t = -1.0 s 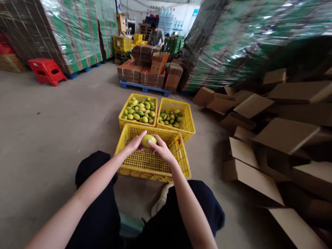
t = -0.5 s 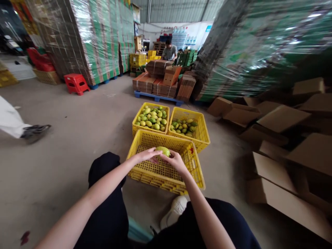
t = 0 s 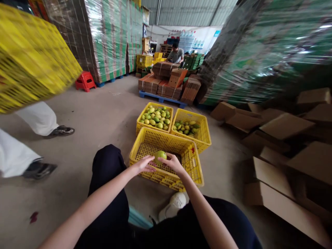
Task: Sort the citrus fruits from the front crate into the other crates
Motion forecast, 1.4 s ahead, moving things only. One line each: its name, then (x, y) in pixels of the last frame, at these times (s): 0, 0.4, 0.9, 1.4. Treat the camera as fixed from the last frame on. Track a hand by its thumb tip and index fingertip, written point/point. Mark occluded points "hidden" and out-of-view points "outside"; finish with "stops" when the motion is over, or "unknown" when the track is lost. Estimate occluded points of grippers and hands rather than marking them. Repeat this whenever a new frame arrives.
yellow-green citrus fruit: (161, 157) (183, 148) (191, 147) (189, 147)
left hand: (156, 156)/(155, 159) (167, 172)/(168, 177) (157, 179)/(157, 182) (136, 162)/(138, 162)
right hand: (157, 159)/(161, 160) (186, 144)/(180, 145) (197, 143)/(190, 143) (195, 143)/(188, 144)

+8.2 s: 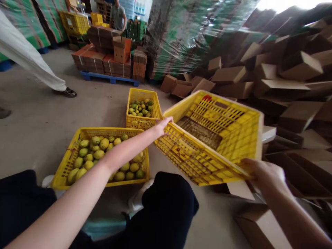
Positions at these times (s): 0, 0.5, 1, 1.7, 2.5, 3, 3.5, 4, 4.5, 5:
yellow crate with red mark: hidden (122, 60) (98, 109) (102, 106) (100, 109) stops
large bumpy yellow citrus: hidden (112, 160) (112, 160) (112, 160) (112, 160) (110, 159) (123, 149) (142, 135) (147, 133) (128, 129)
yellow citrus fruit: hidden hidden hidden hidden hidden hidden hidden (124, 154) (123, 150) (98, 134)

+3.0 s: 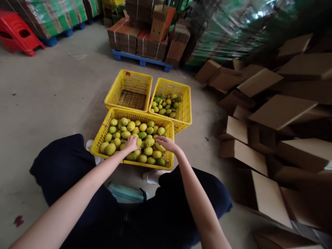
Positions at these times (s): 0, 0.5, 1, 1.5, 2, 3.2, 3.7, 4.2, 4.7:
large bumpy yellow citrus: (136, 142) (153, 137) (182, 127) (188, 126) (170, 117) (148, 127) (144, 127) (145, 132) (150, 128)
yellow citrus fruit: hidden hidden (150, 141) (150, 137) (136, 117) (135, 128) (131, 127) (134, 129) (134, 128)
right hand: (156, 140)/(153, 139) (158, 119)/(155, 118) (187, 119)/(177, 120) (195, 120)/(186, 120) (176, 113)/(168, 117) (143, 136)/(147, 123) (147, 126)/(149, 124) (148, 122)/(143, 125) (153, 123)/(148, 121)

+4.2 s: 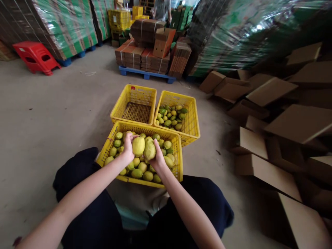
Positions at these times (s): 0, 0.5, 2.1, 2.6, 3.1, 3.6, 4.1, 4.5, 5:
large bumpy yellow citrus: (149, 149) (155, 145) hidden (152, 151) (157, 165) (158, 156) (155, 157) (156, 151) (161, 150)
yellow citrus fruit: (138, 145) (139, 144) (139, 145) (139, 147) (141, 149) (143, 151) (142, 153) (142, 146) (143, 144)
left hand: (131, 133)/(135, 135) (137, 135)/(141, 135) (136, 131)/(139, 136) (138, 136)/(137, 139) unknown
right hand: (153, 138)/(148, 141) (158, 139)/(153, 137) unknown

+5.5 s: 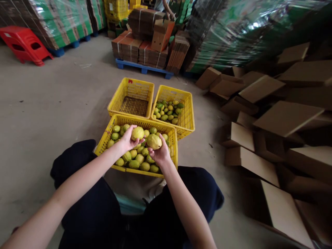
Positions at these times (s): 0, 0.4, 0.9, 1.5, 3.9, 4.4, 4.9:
large bumpy yellow citrus: (154, 142) (157, 138) (164, 133) (155, 137) (172, 142) (143, 167) hidden
yellow citrus fruit: (137, 133) (141, 130) (148, 132) (139, 137) (136, 104) (134, 108) (134, 108)
left hand: (137, 126)/(143, 131) (146, 130)/(142, 125) (149, 137)/(146, 123) (143, 129)/(142, 131) (137, 107)/(139, 116) (130, 152)/(128, 146) (122, 154)/(124, 146)
right hand: (158, 132)/(150, 138) (157, 134)/(159, 131) (159, 139)/(169, 131) (154, 135)/(155, 134) (175, 134)/(173, 136) (140, 160)/(140, 162) (170, 128)/(171, 127)

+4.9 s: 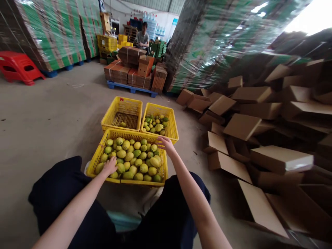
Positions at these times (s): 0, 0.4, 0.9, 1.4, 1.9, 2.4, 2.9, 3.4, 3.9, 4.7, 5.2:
round yellow citrus fruit: (155, 163) (149, 167) (134, 157) (142, 154) (141, 154) (141, 154) (153, 149) (151, 145) (152, 147) (151, 149) hidden
large green citrus fruit: hidden hidden hidden hidden (101, 169) (118, 158) (141, 144) (138, 141) (131, 141) (131, 146) (131, 156)
left hand: (115, 167)/(116, 159) (111, 171)/(109, 164) (125, 151)/(125, 154) (108, 164)/(105, 161) (109, 167)/(105, 164) unknown
right hand: (158, 137)/(158, 136) (142, 163)/(146, 160) (128, 164)/(132, 152) (135, 156)/(140, 151) unknown

